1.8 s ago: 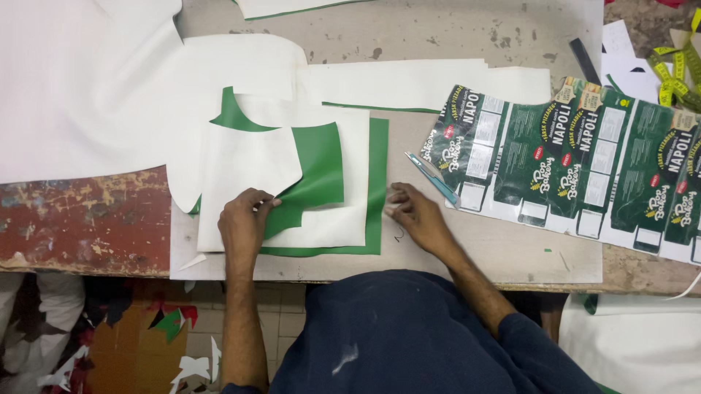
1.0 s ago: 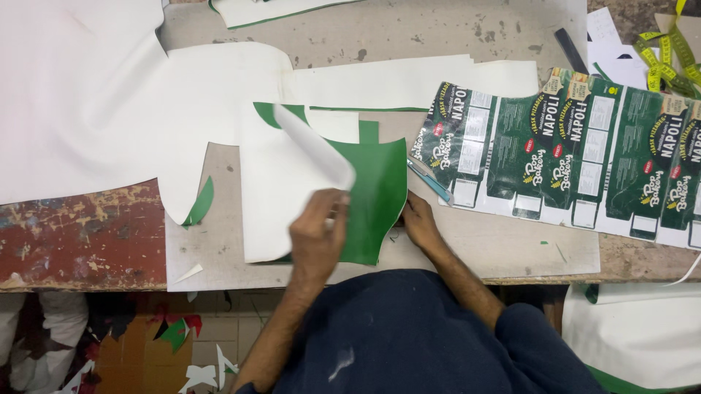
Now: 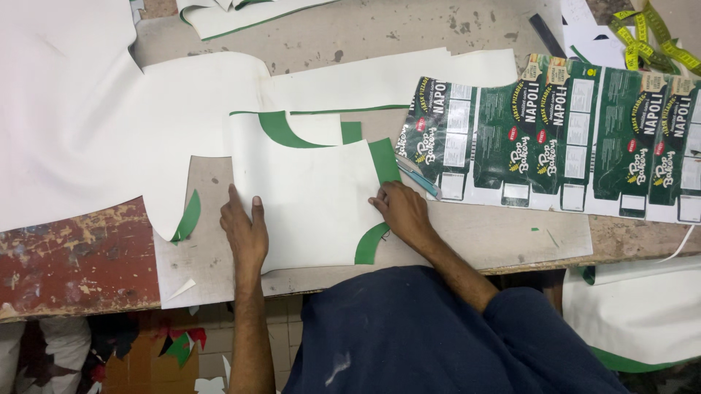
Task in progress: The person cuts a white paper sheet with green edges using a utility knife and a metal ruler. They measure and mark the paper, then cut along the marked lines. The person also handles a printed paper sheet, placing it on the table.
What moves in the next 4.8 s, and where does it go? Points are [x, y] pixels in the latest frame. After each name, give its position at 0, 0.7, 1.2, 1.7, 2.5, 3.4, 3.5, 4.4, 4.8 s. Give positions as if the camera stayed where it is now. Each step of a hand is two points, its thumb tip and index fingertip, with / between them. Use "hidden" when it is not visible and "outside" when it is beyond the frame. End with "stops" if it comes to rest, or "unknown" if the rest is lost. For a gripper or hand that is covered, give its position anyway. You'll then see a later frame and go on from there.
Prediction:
stack of white and green cut panels: [312, 195] [315, 189] [318, 191] outside outside stops
green printed Napoli paper template: [550, 140] [550, 140] [550, 140] [550, 140] [555, 130] [565, 125] [572, 120] outside outside
teal utility knife: [418, 178] [418, 178] [418, 178] [418, 178] [489, 201] [635, 201] [670, 197] outside outside
left hand: [258, 200]/[232, 190] [262, 205]/[239, 185] [264, 190]/[267, 185] outside [342, 63]/[333, 36] [397, 116]/[406, 83] [397, 119]/[405, 85] [386, 102]/[370, 81] [385, 107]/[367, 92]
right hand: [369, 203]/[382, 203] [391, 193]/[399, 191] [401, 199]/[405, 183] [411, 199]/[415, 186] [473, 198]/[488, 186] [622, 168]/[622, 179] [639, 163]/[638, 169] outside [644, 223]/[650, 211]

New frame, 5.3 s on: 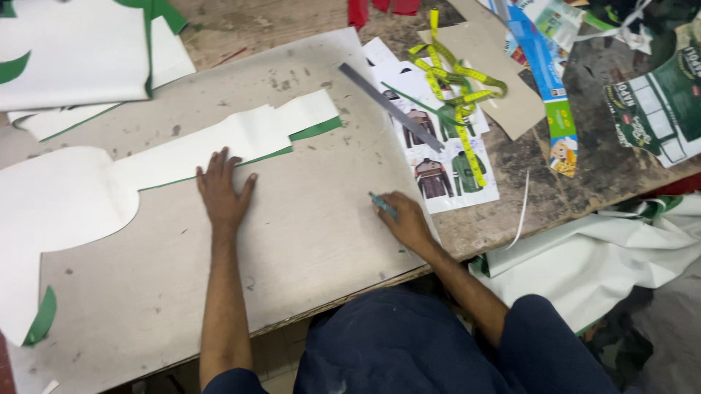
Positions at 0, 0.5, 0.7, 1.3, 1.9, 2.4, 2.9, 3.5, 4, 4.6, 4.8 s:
teal utility knife: [383, 205] [331, 99] [327, 101] [325, 106] [338, 103] [334, 112] [341, 122] [329, 110] [372, 106] [345, 111] [310, 118]
metal ruler: [391, 107] [391, 107] [391, 107] [391, 107] [391, 107] [391, 107] [391, 107] [391, 107] [382, 116] [297, 121] [269, 142]
large white sheet with green backing: [60, 208] outside outside outside outside outside outside outside outside stops
left hand: [254, 176]/[239, 161] [194, 157]/[181, 140] [183, 157]/[165, 138] [196, 159]/[172, 141] [181, 150]/[178, 144] [186, 151]/[181, 148] [187, 151]/[181, 147] [230, 157]/[207, 132] [244, 164]/[219, 133] [247, 174]/[204, 126] [244, 175]/[233, 148]
right hand: [378, 209]/[379, 199] [321, 107]/[335, 102] [323, 109]/[331, 101] [320, 116]/[327, 108] [330, 110]/[336, 105] [332, 116]/[338, 111] [330, 129]/[345, 124] [325, 117]/[332, 100] [369, 117]/[378, 102] [343, 116]/[341, 111] [310, 125]/[307, 116]

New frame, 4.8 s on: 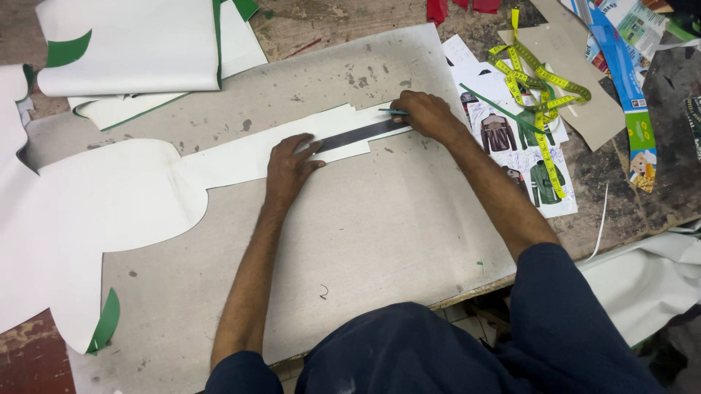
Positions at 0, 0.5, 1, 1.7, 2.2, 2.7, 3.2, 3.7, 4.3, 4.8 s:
teal utility knife: [396, 112] [437, 123] [412, 132] [338, 150] [364, 146] [447, 125] [441, 109] [443, 101] [334, 121] [430, 93]
metal ruler: [359, 135] [368, 136] [389, 133] [379, 134] [377, 132] [381, 133] [373, 113] [377, 107] [370, 104] [359, 108]
left hand: [323, 166]/[316, 137] [320, 155]/[322, 147] [326, 137]/[329, 139] [355, 148]/[345, 144] [350, 148]/[345, 149] [328, 157]/[333, 148] [323, 140]/[325, 132] [322, 146]/[325, 142] [351, 167]/[337, 137] [352, 159]/[345, 125]
right hand: [396, 119]/[393, 109] [430, 128]/[429, 118] [414, 141]/[407, 127] [334, 156]/[327, 153] [369, 153]/[359, 152] [444, 129]/[438, 114] [438, 110]/[432, 99] [445, 110]/[442, 90] [330, 121]/[325, 116] [421, 103]/[402, 97]

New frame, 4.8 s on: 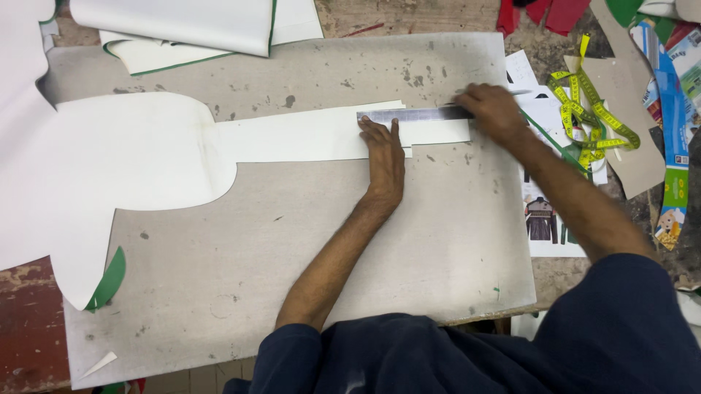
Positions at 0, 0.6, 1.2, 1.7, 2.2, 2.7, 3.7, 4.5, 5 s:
teal utility knife: [487, 101] [469, 215] [394, 201] [360, 129] [361, 126] [390, 171] [532, 117] [264, 60] outside
metal ruler: [427, 114] [441, 118] [437, 115] [418, 106] stops
large white sheet with green backing: [99, 159] [99, 159] [99, 159] [99, 159] [99, 159] [94, 155] [80, 154] [80, 154] outside
white rectangular cut piece: hidden hidden hidden hidden hidden [412, 127] [483, 95] [242, 99] outside
left hand: [388, 155]/[389, 118] [365, 128]/[368, 122] [366, 99]/[365, 104] [370, 105]/[371, 108] [374, 108]/[376, 108] [352, 100]/[362, 87] [320, 108]/[326, 84] [201, 140]/[178, 111] [128, 99]/[101, 81]
right hand: [474, 109]/[456, 99] [468, 221]/[469, 206] [393, 208]/[393, 187] [357, 138]/[362, 120] [362, 146]/[362, 131] [390, 177]/[391, 155] [520, 99]/[546, 94] [253, 76]/[245, 50] outside

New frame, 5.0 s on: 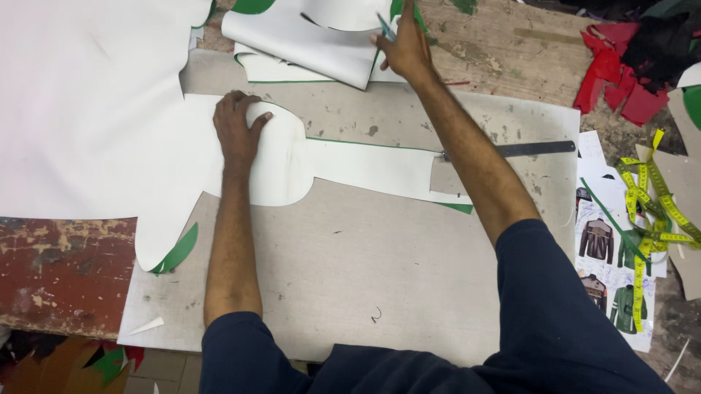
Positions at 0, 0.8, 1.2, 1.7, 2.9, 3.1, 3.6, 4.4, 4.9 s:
teal utility knife: [387, 30] [428, 209] [447, 216] [442, 203] [492, 263] [462, 220] [362, 191] [373, 194] [504, 207]
large white sheet with green backing: [137, 137] [169, 153] [163, 165] [107, 152] stops
white rectangular cut piece: [345, 13] [334, 41] stops
short green offcut strip: hidden hidden hidden hidden [455, 256] [482, 266] stops
short white offcut strip: hidden hidden hidden hidden [469, 253] [465, 254] [453, 258] [429, 265] [429, 265]
left hand: [269, 116]/[255, 98] [265, 115]/[259, 98] [362, 182]/[353, 148] [418, 200]/[421, 172] [392, 204]/[399, 174] [340, 204]/[331, 163] [346, 201]/[333, 161] [341, 197]/[316, 149] [339, 197]/[327, 151]
right hand: [378, 36]/[400, 1] [432, 216]/[429, 196] [453, 223]/[456, 204] [445, 214]/[450, 214] [489, 264]/[489, 265] [461, 224]/[440, 208] [350, 194]/[339, 188] [357, 199]/[346, 190] [490, 213]/[478, 201]

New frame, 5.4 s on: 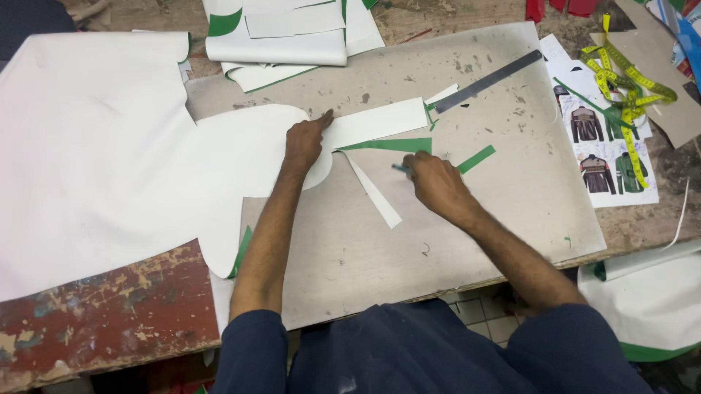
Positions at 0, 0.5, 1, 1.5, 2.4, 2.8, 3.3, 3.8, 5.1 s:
teal utility knife: [405, 169] [330, 112] [380, 178] [395, 196] [455, 178] [401, 111] [336, 65] [442, 150] [502, 140]
long white rectangular cut piece: [378, 121] [378, 121] [383, 123] [380, 117] [289, 23] [275, 30] [264, 29] [264, 29] hidden
small white and green scrap: hidden hidden hidden [332, 60] [332, 60] [332, 60] [322, 68] [411, 259] [411, 259]
left hand: [315, 137]/[329, 111] [331, 137]/[346, 119] [356, 124]/[352, 116] [344, 118]/[344, 104] [245, 34]/outside [299, 57]/[289, 33] [298, 57]/[294, 35] [314, 93]/[297, 65] [377, 296]/[382, 281]
right hand: [417, 180]/[408, 170] [343, 132]/[340, 115] [391, 191]/[388, 180] [401, 202]/[401, 193] [447, 192]/[444, 182] [382, 134]/[379, 118] [326, 78]/[327, 77] [453, 173]/[443, 158] [415, 307]/[407, 300]

